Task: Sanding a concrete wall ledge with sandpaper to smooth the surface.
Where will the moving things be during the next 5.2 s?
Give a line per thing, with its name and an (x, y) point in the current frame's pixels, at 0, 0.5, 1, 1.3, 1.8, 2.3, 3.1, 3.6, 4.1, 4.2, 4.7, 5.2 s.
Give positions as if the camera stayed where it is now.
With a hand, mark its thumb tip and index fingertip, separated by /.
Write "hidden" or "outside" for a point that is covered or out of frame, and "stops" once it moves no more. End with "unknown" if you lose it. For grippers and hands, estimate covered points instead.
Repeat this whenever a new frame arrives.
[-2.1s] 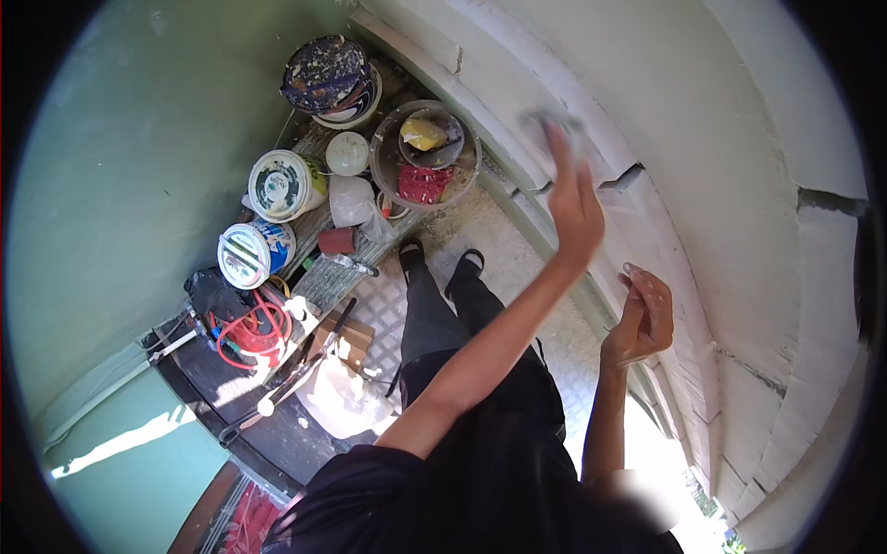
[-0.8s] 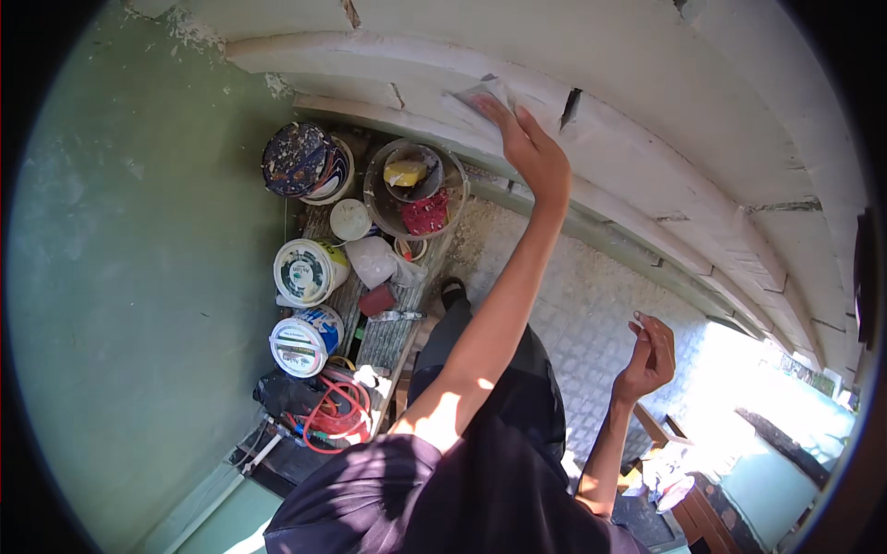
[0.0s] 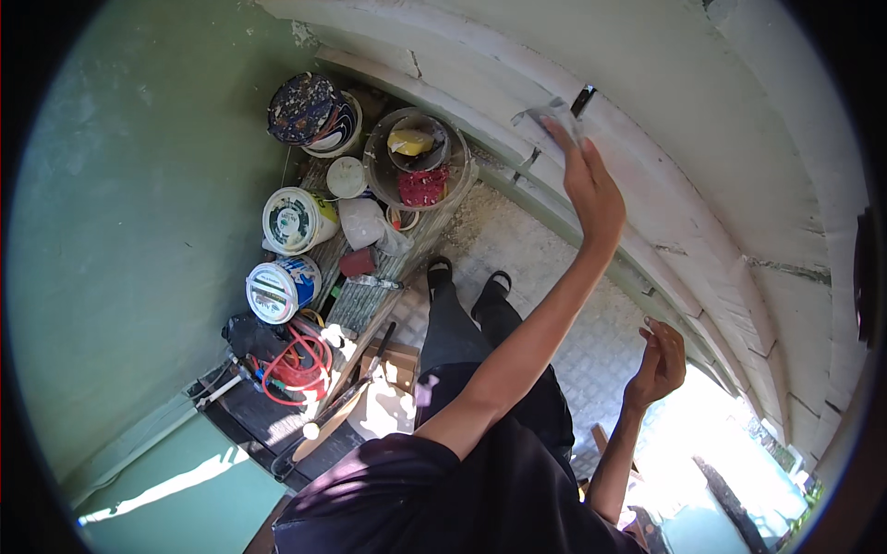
grey-white sandpaper sheet: (547, 123) (487, 77) (491, 82) (482, 75) (463, 57) (438, 47) (445, 44) (524, 100) (518, 87) (543, 111) (546, 121) (492, 86)
left hand: (572, 136)/(543, 117) (524, 96)/(511, 91) (505, 87)/(519, 104) (495, 79)/(478, 73) (489, 67)/(454, 55) (475, 64)/(469, 62) (483, 57)/(456, 50) (546, 112)/(506, 90) (566, 113)/(530, 91) (583, 134)/(547, 106) (575, 134)/(531, 110) (512, 94)/(510, 95)
right hand: (656, 337)/(651, 322) (660, 342)/(655, 328) (649, 343)/(645, 329) (643, 334)/(637, 321) (633, 352)/(627, 340) (632, 359)/(627, 348) (628, 337)/(622, 326) (628, 342)/(623, 330) (627, 346)/(623, 335) (629, 348)/(626, 338) (624, 347)/(620, 335) (621, 340)/(615, 329)

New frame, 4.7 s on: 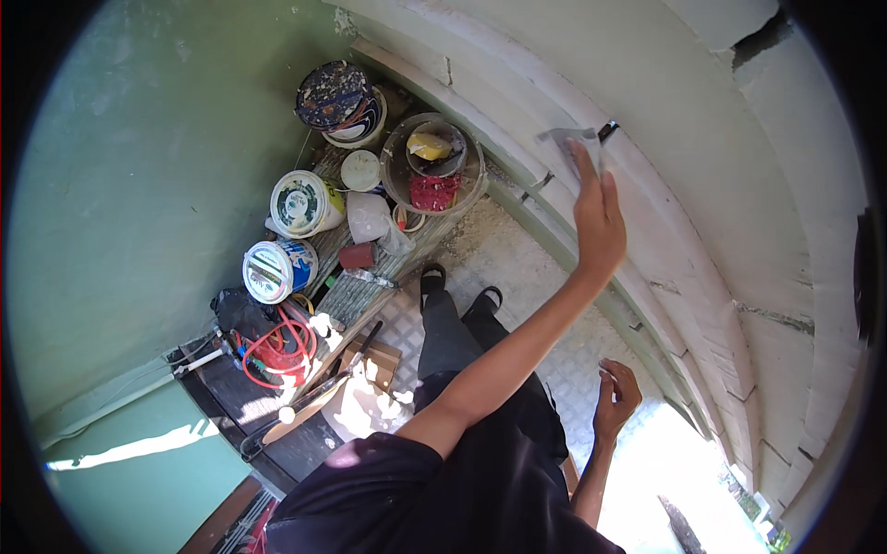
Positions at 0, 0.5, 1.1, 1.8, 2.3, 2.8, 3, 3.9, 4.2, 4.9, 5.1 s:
grey-white sandpaper sheet: (571, 148) (526, 106) (507, 90) (466, 47) (452, 44) (422, 28) (425, 28) (372, 2) (368, 7) (385, 8) outside
left hand: (596, 165)/(559, 136) (543, 117)/(540, 117) (515, 92)/(500, 83) (479, 45)/(470, 45) (469, 42)/(455, 41) (429, 21)/(425, 19) (437, 24)/(429, 23) outside (377, 4)/(377, 3) (388, 3)/(379, 1) outside
right hand: (607, 375)/(605, 363) (606, 367)/(602, 356) (598, 370)/(595, 360) (589, 363)/(586, 352) (581, 351)/(577, 340) (566, 355)/(561, 341) (561, 350)/(556, 335) (532, 333)/(527, 320) stops

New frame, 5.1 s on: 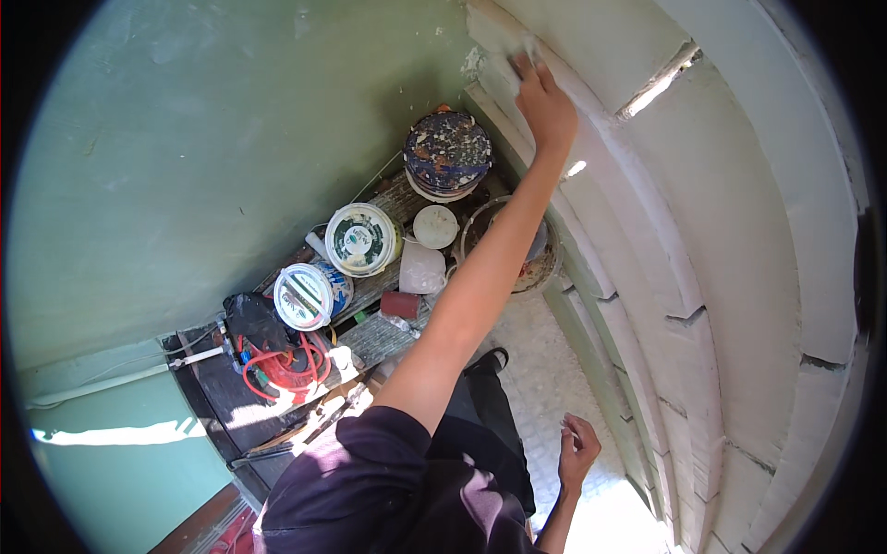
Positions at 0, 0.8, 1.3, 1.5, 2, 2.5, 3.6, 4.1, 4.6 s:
grey-white sandpaper sheet: (520, 60) (542, 96) (558, 118) (498, 67) (499, 66) (514, 74) (505, 50) (473, 20) (472, 28)
left hand: (544, 76)/(526, 63) (562, 111)/(547, 99) (563, 117)/(566, 119) (526, 84)/(532, 93) (526, 77)/(530, 86) (521, 69)/(530, 79) (518, 47)/(514, 46) (497, 21)/(494, 24) (499, 33)/(497, 35)
right hand: (565, 432)/(564, 419) (577, 434)/(576, 420) (572, 437)/(573, 424) (575, 434)/(576, 421) (570, 436)/(571, 423) (559, 431)/(560, 418) (543, 423)/(542, 408) stops

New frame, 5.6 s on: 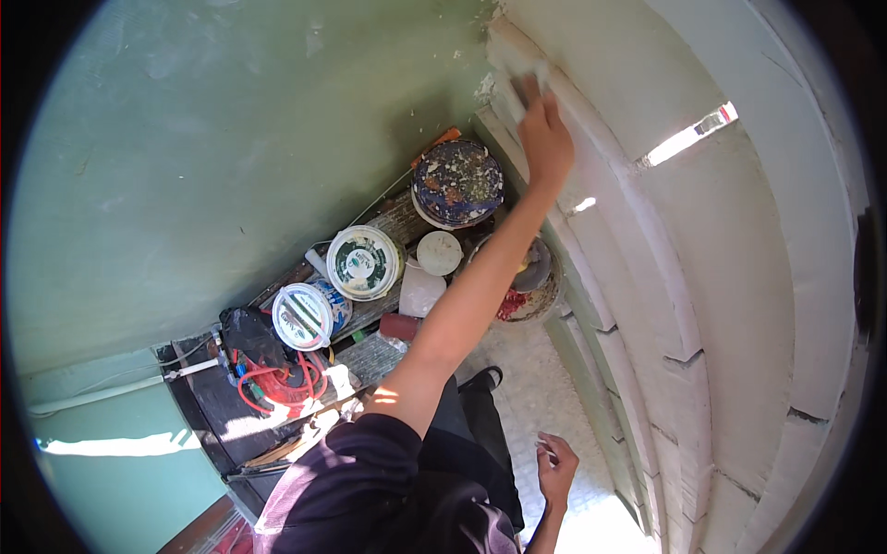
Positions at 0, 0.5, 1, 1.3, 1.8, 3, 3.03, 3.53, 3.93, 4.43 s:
grey-white sandpaper sheet: (525, 86) (541, 110) (530, 83) (527, 68) (550, 113) (533, 89) (521, 77) (541, 118) (625, 244) (647, 319)
left hand: (548, 103)/(538, 88) (565, 117)/(549, 104) (549, 89)/(549, 95) (546, 81)/(538, 81) (558, 121)/(553, 112) (544, 88)/(539, 86) (535, 74)/(533, 77) (568, 142)/(548, 119) (642, 274)/(629, 237) (661, 346)/(652, 312)
right hand: (541, 449)/(539, 435) (547, 454)/(546, 440) (549, 456)/(547, 443) (544, 462)/(543, 449) (543, 461)/(542, 447) (542, 463)/(541, 448) (543, 463)/(543, 448) (543, 469)/(545, 453) (546, 472)/(547, 456) (548, 479)/(550, 462)

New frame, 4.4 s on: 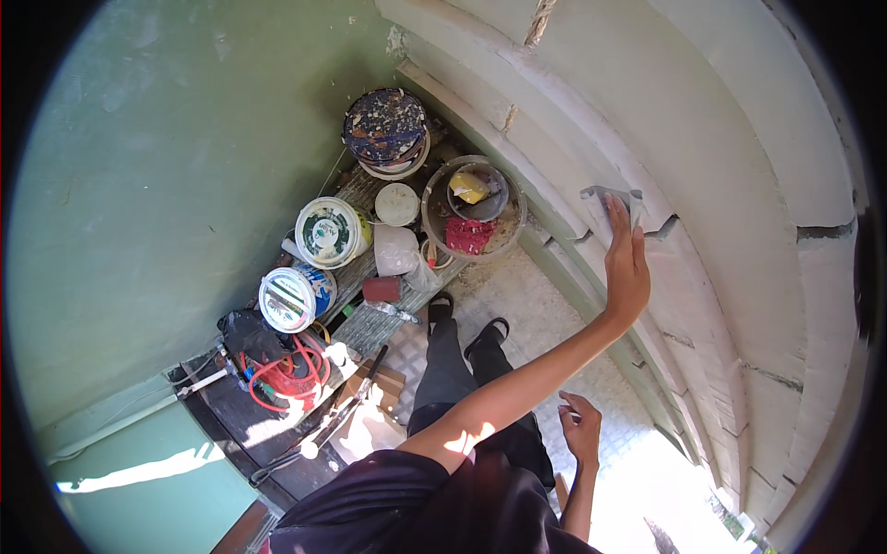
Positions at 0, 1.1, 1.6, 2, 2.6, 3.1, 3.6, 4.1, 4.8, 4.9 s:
grey-white sandpaper sheet: (611, 206) (533, 127) (517, 109) (547, 128) (598, 191) (592, 197) (615, 214) (596, 195) (609, 224) (609, 217)
left hand: (636, 231)/(616, 200) (552, 137)/(560, 160) (540, 124)/(511, 108) (565, 139)/(553, 136) (620, 213)/(590, 188) (615, 206)/(623, 218) (637, 237)/(616, 215) (623, 220)/(608, 219) (627, 242)/(629, 262) (625, 235)/(625, 257)
right hand: (562, 412)/(560, 394) (580, 423)/(577, 407) (584, 422)/(583, 405) (585, 420)/(584, 403) (592, 415)/(590, 396) (597, 438)/(599, 422) (593, 435)/(593, 418) (632, 429)/(632, 413) (625, 434)/(624, 420) (623, 437)/(623, 424)

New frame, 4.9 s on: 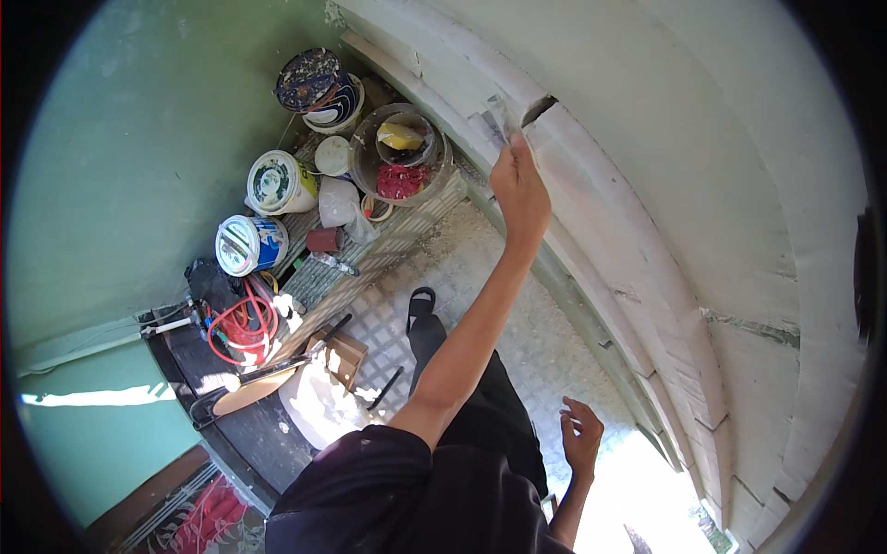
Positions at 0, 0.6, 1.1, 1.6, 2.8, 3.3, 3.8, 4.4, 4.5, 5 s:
grey-white sandpaper sheet: (493, 122) (466, 83) (501, 106) (485, 108) (480, 342) (437, 276) (470, 187) (460, 153) (436, 130) (357, 132)
left hand: (513, 138)/(527, 172) (488, 98)/(493, 96) (517, 119)/(529, 151) (513, 127)/(525, 154) (470, 341)/(472, 324) (386, 267)/(390, 253) (381, 183)/(390, 179) (362, 161)/(372, 150) (352, 152)/(366, 140) (361, 129)/(390, 115)
right hand: (564, 417)/(564, 400) (559, 409)/(559, 394) (551, 414)/(551, 399) (557, 419)/(557, 402) (497, 368)/(500, 348) (453, 305)/(461, 286) (519, 221)/(535, 172) (535, 192)/(548, 140) (501, 165)/(505, 101) (380, 123)/(353, 101)

